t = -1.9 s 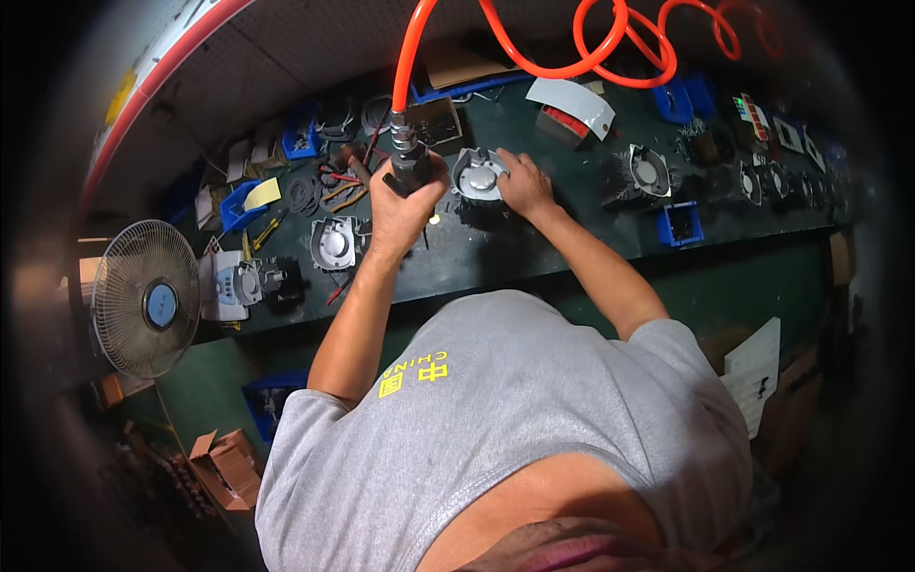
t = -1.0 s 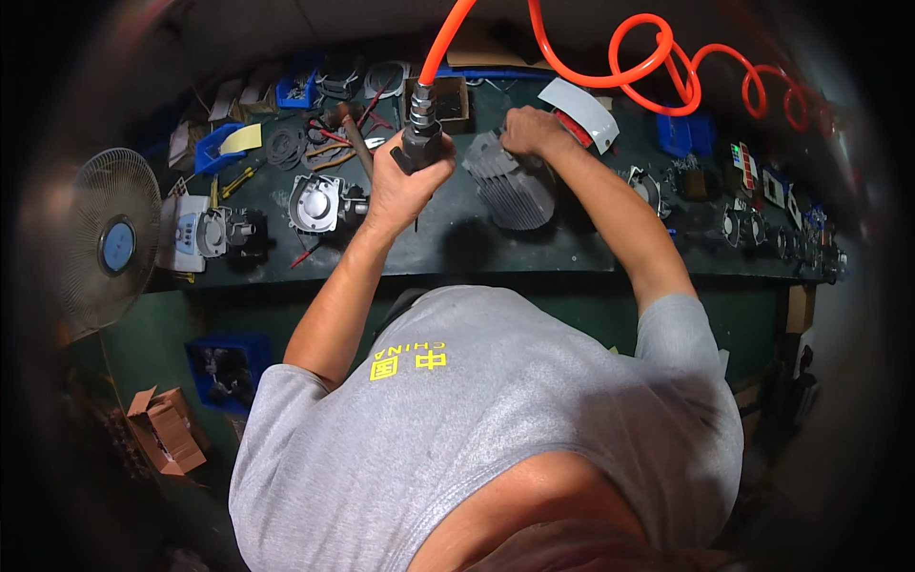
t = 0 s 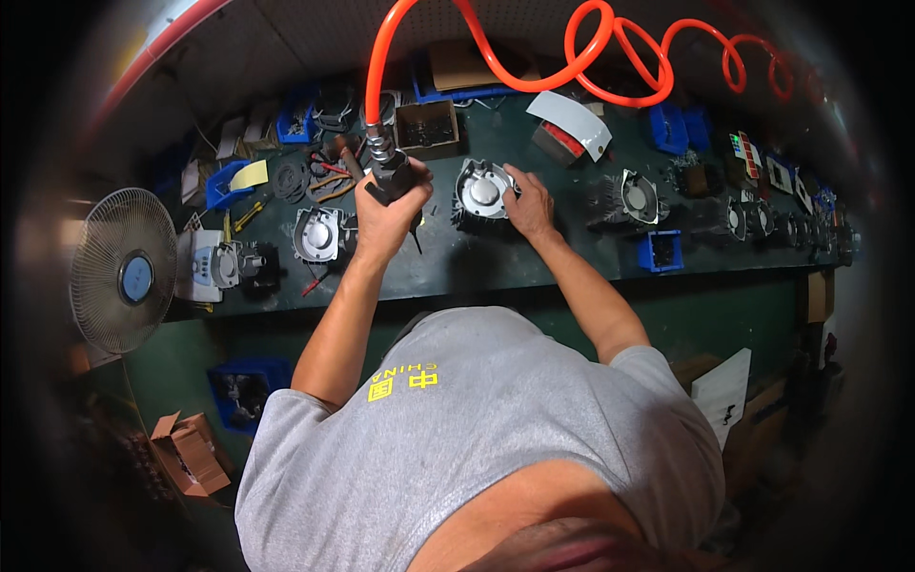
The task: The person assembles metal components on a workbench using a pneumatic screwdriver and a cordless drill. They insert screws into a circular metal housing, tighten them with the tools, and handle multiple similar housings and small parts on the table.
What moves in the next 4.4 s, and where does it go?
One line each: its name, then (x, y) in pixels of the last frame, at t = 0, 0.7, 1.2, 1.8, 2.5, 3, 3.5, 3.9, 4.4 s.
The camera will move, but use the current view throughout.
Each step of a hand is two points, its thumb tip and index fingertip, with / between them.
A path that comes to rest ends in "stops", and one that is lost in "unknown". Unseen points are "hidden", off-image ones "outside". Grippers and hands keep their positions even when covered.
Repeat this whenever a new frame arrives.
black pneumatic screwdriver with orange hose: (392, 174) (445, 166) (535, 171) (543, 173) (406, 189) (357, 254) (336, 235) (418, 159) (586, 151)
long steel screwdriver bit: hidden hidden hidden hidden hidden hidden (386, 249) (520, 227) (645, 221)
short dark screwdriver bit: (417, 243) (501, 236) hidden hidden hidden hidden hidden hidden hidden
left hand: (429, 187)/(425, 175) (471, 164)/(464, 146) (527, 172)/(514, 172) (537, 184)/(510, 183) (447, 196)/(440, 178) (387, 261)/(382, 246) (379, 242)/(368, 224) (430, 136)/(424, 116) (590, 125)/(587, 123)
right hand: (510, 189)/(509, 165) (478, 197)/(466, 179) (552, 209)/(534, 202) (555, 218)/(535, 202) (434, 228)/(419, 229) (421, 224)/(421, 220) (403, 254)/(398, 250) (553, 242)/(544, 236) (659, 240)/(649, 229)

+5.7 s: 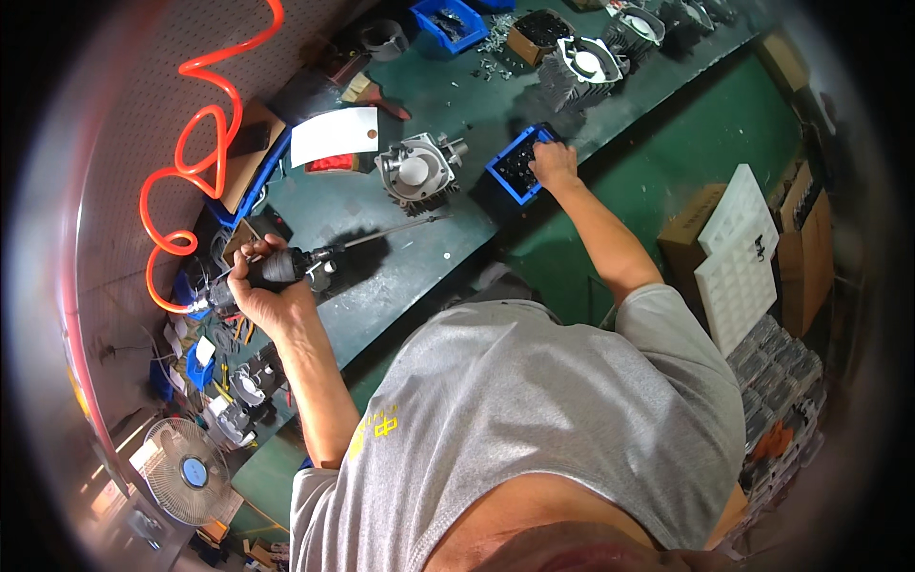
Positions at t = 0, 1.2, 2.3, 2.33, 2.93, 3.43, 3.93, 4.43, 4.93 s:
black screw: hidden (472, 197) (434, 199) (434, 199) (434, 201) (436, 205) (435, 216) (433, 217) (444, 213)
right hand: (535, 159)/(540, 153) (486, 175)/(478, 169) (443, 204)/(438, 193) (443, 205)/(438, 193) (441, 209)/(439, 195) (443, 212)/(441, 201) (435, 222)/(430, 208) (443, 217)/(432, 210) (455, 194)/(445, 185)

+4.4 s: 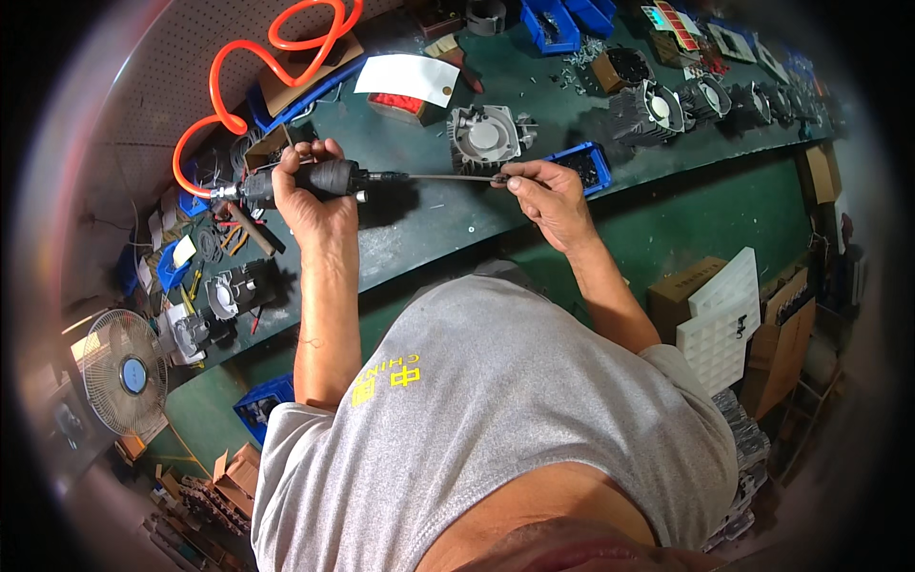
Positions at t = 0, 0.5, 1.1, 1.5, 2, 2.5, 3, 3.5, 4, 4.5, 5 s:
right hand: (513, 182)/(503, 172) (528, 167)/(521, 156) (521, 176)/(514, 164) (517, 176)/(510, 166) (511, 176)/(505, 167) (510, 171)/(504, 174) (509, 166)/(505, 184) (507, 168)/(503, 185) (500, 175)/(498, 189) (498, 179)/(495, 194) (494, 174)/(486, 191)

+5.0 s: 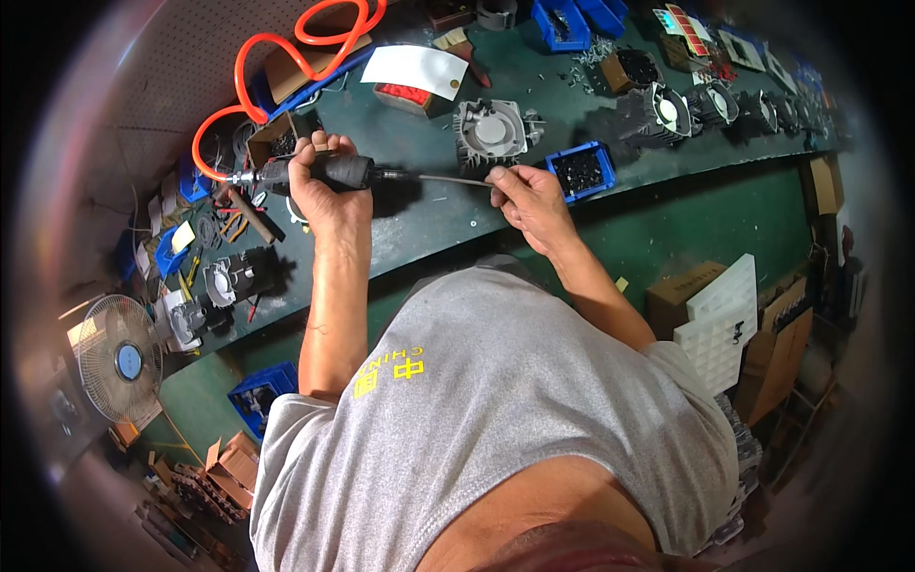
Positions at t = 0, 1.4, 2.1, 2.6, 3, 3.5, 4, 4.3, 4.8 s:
right hand: (500, 168)/(491, 184) (522, 181)/(511, 170) (515, 180)/(508, 169) (518, 175)/(511, 167) (517, 177)/(510, 169) (518, 177)/(510, 168) (516, 176)/(509, 169) (509, 177)/(502, 170) (524, 174)/(518, 167)

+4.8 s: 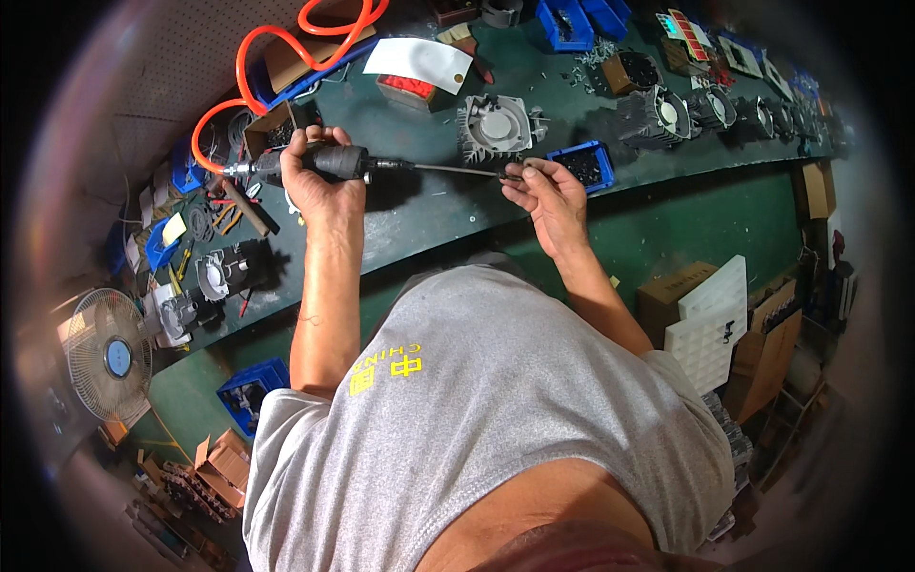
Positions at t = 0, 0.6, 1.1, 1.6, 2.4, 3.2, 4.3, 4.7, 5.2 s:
black pneumatic screwdriver with orange hose: (317, 162) (317, 163) (318, 159) (318, 159) (321, 162) (200, 179) (195, 190) (203, 193) (205, 183)
long steel screwdriver bit: (457, 170) (456, 169) (456, 169) (454, 169) (458, 179) (304, 183) (238, 207) (246, 203) (254, 189)
black screw: (512, 177) (510, 176) (510, 177) (510, 177) (521, 191) (381, 176) hidden hidden hidden
left hand: (299, 134)/(306, 134) (297, 135)/(304, 132) (300, 132)/(308, 130) (300, 131)/(308, 131) (307, 135)/(310, 133) (199, 151)/(195, 138) (218, 167)/(206, 161) (227, 170)/(214, 161) (233, 159)/(226, 153)
right hand: (531, 170)/(524, 163) (524, 183)/(526, 174) (522, 186)/(519, 172) (518, 185)/(518, 175) (509, 194)/(508, 180) (385, 186)/(374, 173) (300, 176)/(292, 168) (335, 177)/(332, 148) (336, 169)/(326, 152)

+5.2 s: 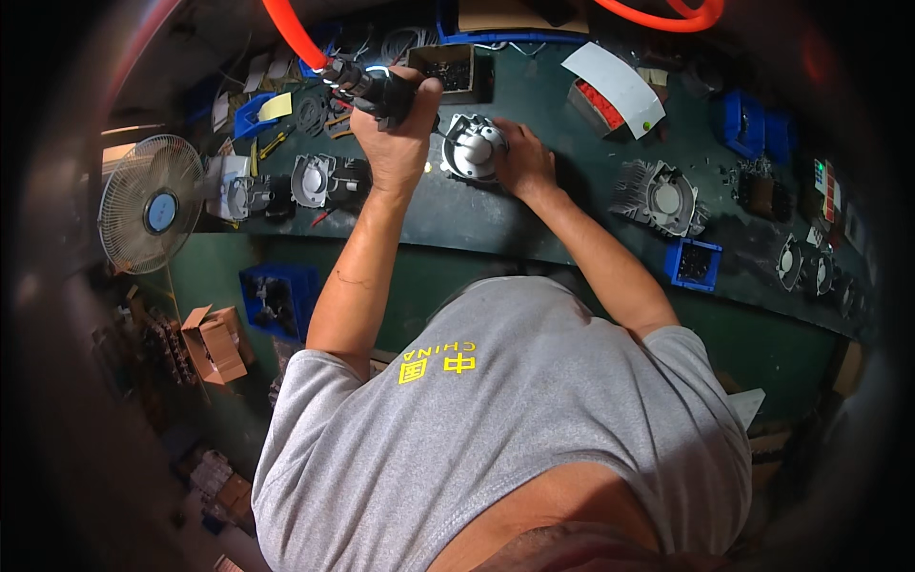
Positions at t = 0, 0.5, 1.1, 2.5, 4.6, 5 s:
black pneumatic screwdriver with orange hose: (383, 94) (381, 91) (377, 94) hidden (481, 117) (481, 122)
finned silver metal housing: (475, 150) (473, 149) (473, 150) (475, 149) (499, 169) (502, 166)
right hand: (502, 145)/(499, 122) (499, 148)/(494, 121) (504, 148)/(496, 122) (503, 148)/(498, 121) (518, 142)/(515, 130) (519, 137)/(514, 121)

